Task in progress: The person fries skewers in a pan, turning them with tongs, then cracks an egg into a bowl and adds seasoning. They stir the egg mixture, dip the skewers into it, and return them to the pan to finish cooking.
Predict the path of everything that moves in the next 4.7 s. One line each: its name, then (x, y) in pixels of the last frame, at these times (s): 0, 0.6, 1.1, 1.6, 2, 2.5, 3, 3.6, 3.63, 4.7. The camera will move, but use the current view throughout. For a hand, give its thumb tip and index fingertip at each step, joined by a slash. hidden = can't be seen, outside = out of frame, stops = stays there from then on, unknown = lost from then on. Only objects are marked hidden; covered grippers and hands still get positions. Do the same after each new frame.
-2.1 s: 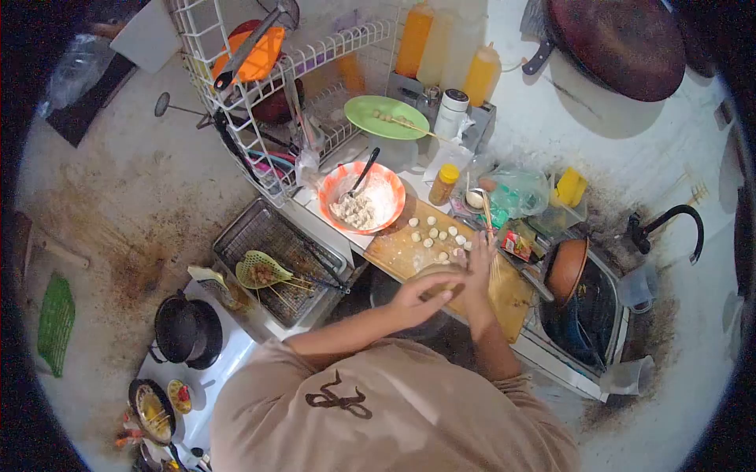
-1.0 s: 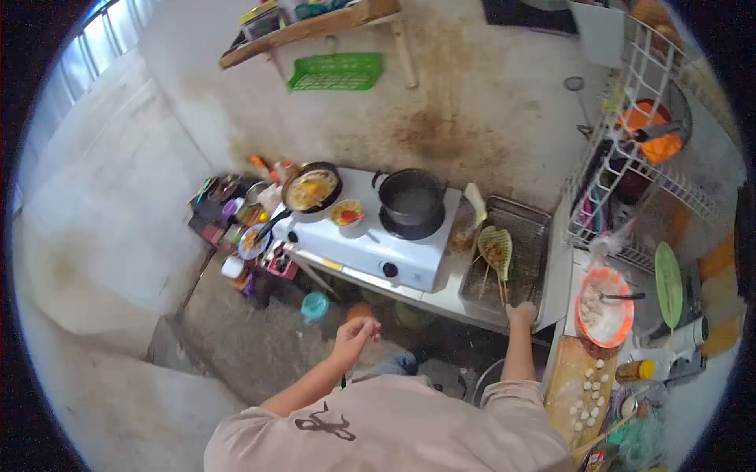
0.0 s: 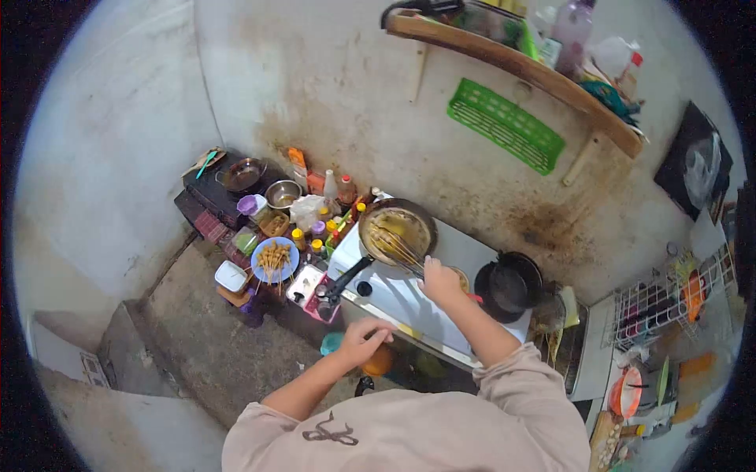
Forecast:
black tongs: (408, 258) (403, 242) (416, 258) (420, 229) (429, 236) (443, 242) (440, 240) (447, 248) (445, 253) (438, 248)
left hand: (385, 332)/(392, 330) (358, 325)/(364, 322) (381, 325)/(386, 320) (376, 329)/(380, 323) (340, 334)/(342, 327) (338, 338)/(339, 332) (328, 347)/(330, 341) (337, 347)/(338, 340) (337, 347)/(338, 340) (337, 313)/(340, 308)
right hand: (423, 281)/(432, 261) (419, 262)/(430, 257) (425, 276)/(435, 268) (428, 240)/(433, 234) (439, 251)/(444, 245) (437, 271)/(444, 260) (451, 260)/(449, 257) (445, 270)/(451, 265) (445, 270)/(450, 265) (440, 267)/(443, 263)

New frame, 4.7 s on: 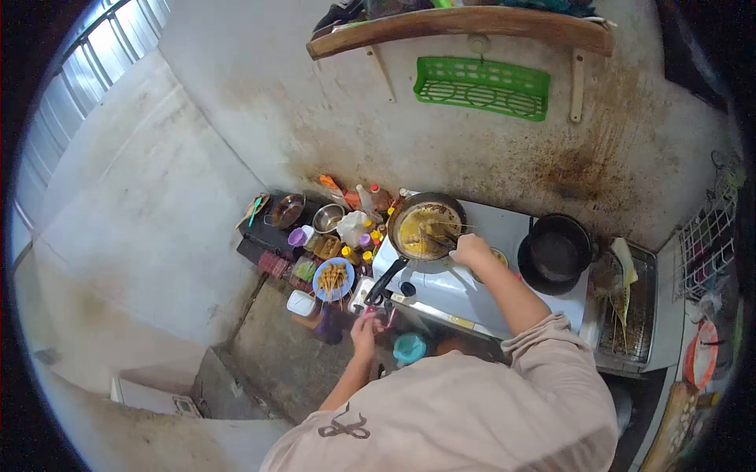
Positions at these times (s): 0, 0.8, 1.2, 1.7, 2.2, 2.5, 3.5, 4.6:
black tongs: (443, 236) (414, 231) (414, 236) (416, 241) (401, 245) (400, 243) (416, 239) (421, 241)
left hand: (371, 318)/(374, 313) (326, 323)/(329, 318) (316, 323)/(318, 319) (316, 321)/(319, 317) (314, 318)/(317, 314) (312, 321)/(315, 317) (316, 323)/(319, 319) (322, 341)/(323, 335)
right hand: (457, 253)/(463, 248) (432, 243)/(439, 234) (439, 253)/(441, 247) (439, 251)/(443, 243) (412, 261)/(423, 253) (411, 257)/(425, 248) (428, 254)/(442, 244) (434, 257)/(446, 249)

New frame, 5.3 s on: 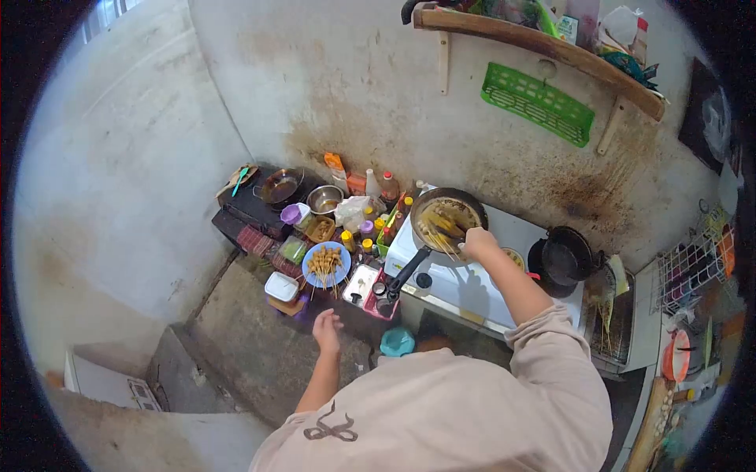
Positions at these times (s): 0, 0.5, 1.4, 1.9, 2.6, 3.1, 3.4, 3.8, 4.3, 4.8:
black tongs: (450, 228) (452, 224) (451, 237) (452, 239) (435, 236) (454, 228) (461, 221) (473, 211) (487, 215) (494, 224)
bamboo skewer with dough balls: hidden hidden hidden hidden hidden hidden hidden (443, 217) (443, 217) (468, 224)
left hand: (329, 316)/(331, 311) (319, 314)/(322, 310) (313, 321)/(315, 316) (315, 319)/(317, 315) (318, 320)/(321, 315) (321, 315)/(322, 310) (324, 310)/(326, 305) (321, 312)/(324, 306) (319, 313)/(321, 308) (332, 313)/(334, 307)
right hand: (462, 247)/(472, 242) (467, 237)/(472, 233) (455, 250)/(471, 248) (456, 255)/(472, 253) (440, 252)/(452, 252) (455, 252)/(463, 250) (464, 235)/(476, 241) (478, 235)/(490, 229) (494, 240)/(504, 237) (497, 242)/(506, 242)

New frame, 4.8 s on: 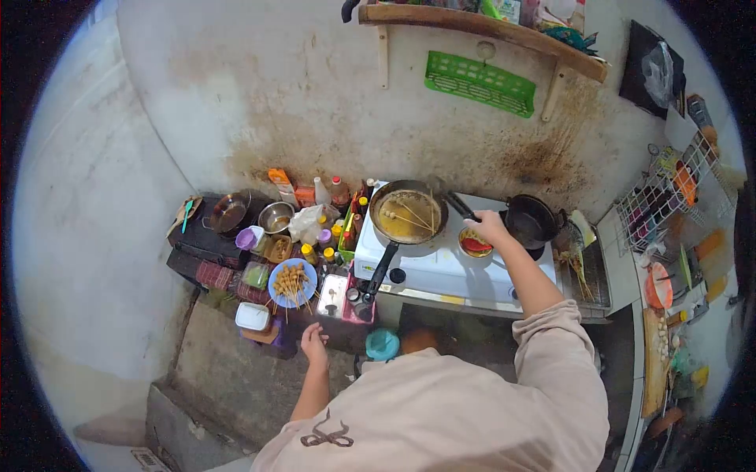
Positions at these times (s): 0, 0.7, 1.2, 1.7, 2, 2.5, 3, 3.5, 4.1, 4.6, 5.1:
black tongs: (458, 205) (501, 249) (499, 245) (499, 231) (501, 206) (433, 214) (422, 199) (441, 207) (514, 244) (501, 240) (471, 207)
bamboo skewer with dough balls: (432, 210) (467, 244) (465, 244) (460, 249) stops
bamboo skewer with dough balls: (410, 221) (410, 221) (410, 221) (410, 221) (410, 221) (410, 221) (413, 218) (426, 221) (481, 256) (473, 259) (473, 259)
left hand: (316, 330)/(317, 324) (312, 340)/(312, 333) (335, 323)/(336, 317) (349, 314)/(352, 310) (366, 314)/(369, 310) (368, 337)/(367, 331) (341, 383)/(338, 377) (334, 340)/(333, 333) (325, 320)/(328, 319) (328, 328)/(333, 328) (330, 336)/(330, 334)
right hand: (466, 221)/(474, 220) (510, 257)/(518, 267) (505, 255)/(523, 262) (512, 232)/(529, 241) (519, 210)/(537, 217) (448, 228)/(454, 222) (437, 207)/(448, 212) (456, 215)/(470, 223) (521, 239)/(525, 254) (504, 238)/(513, 251) (481, 217)/(502, 225)

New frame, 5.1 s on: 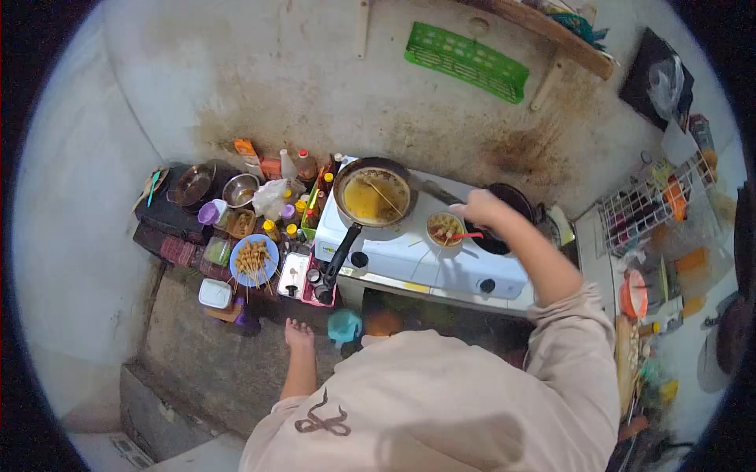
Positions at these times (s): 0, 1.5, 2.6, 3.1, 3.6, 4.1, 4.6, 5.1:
black tongs: (442, 195) (473, 237) (593, 288) (577, 279) stops
bamboo skewer with dough balls: (383, 196) (436, 241) (440, 247) stops
left hand: (288, 321)/(289, 318) (271, 321)/(277, 325) (311, 332)/(314, 336) (412, 332)/(410, 334) (468, 265)/(459, 245) (428, 263)/(419, 243) (442, 241)/(429, 217) (423, 234)/(398, 240)
right hand: (452, 207)/(476, 218) (480, 240)/(490, 254) (604, 298)/(592, 305) (573, 290)/(577, 296) (581, 282)/(591, 279) (475, 234)/(477, 238) (474, 225)/(475, 224) (475, 227)/(475, 227)

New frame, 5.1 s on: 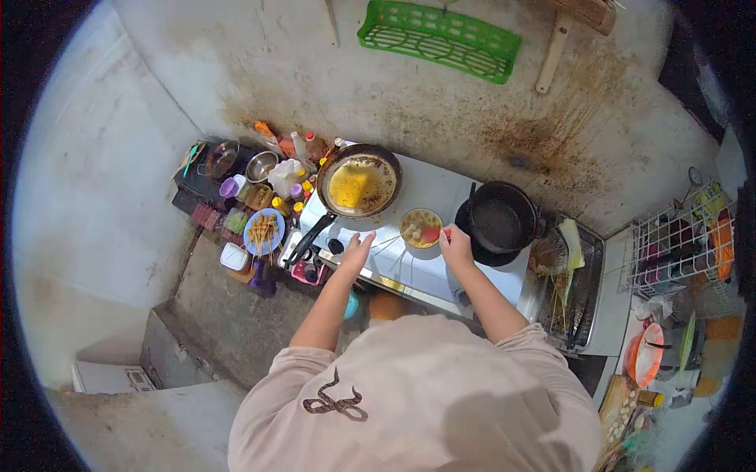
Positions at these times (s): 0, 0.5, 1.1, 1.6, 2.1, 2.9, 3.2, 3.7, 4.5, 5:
bamboo skewer with dough balls: (395, 240) (401, 237) (400, 238) (397, 241) (397, 241) (397, 241) (396, 239) (408, 250) (422, 256) (422, 256)
bamboo skewer with dough balls: (409, 251) (409, 251) (409, 251) (409, 251) (409, 251) (409, 251) (419, 247) (411, 249) (430, 255) (430, 255)
bamboo skewer with dough balls: (402, 251) (402, 251) (402, 251) (402, 251) (402, 251) (402, 251) (402, 251) (408, 249) (426, 256) (426, 256)
left hand: (374, 234)/(358, 235) (391, 240)/(379, 227) (389, 264)/(380, 252) (364, 233)/(363, 234) (379, 273)/(379, 265) (363, 256)/(363, 246) (373, 253)/(374, 246) (381, 273)/(377, 258) (374, 273)/(375, 266) (404, 266)/(415, 274)
right hand: (443, 232)/(445, 232) (440, 226)/(443, 223) (456, 234)/(455, 238) (451, 233)/(453, 232) (440, 239)/(443, 233) (443, 243)/(456, 246) (424, 260)/(412, 269) (405, 255)/(396, 262) (443, 229)/(458, 228) (438, 230)/(439, 226)

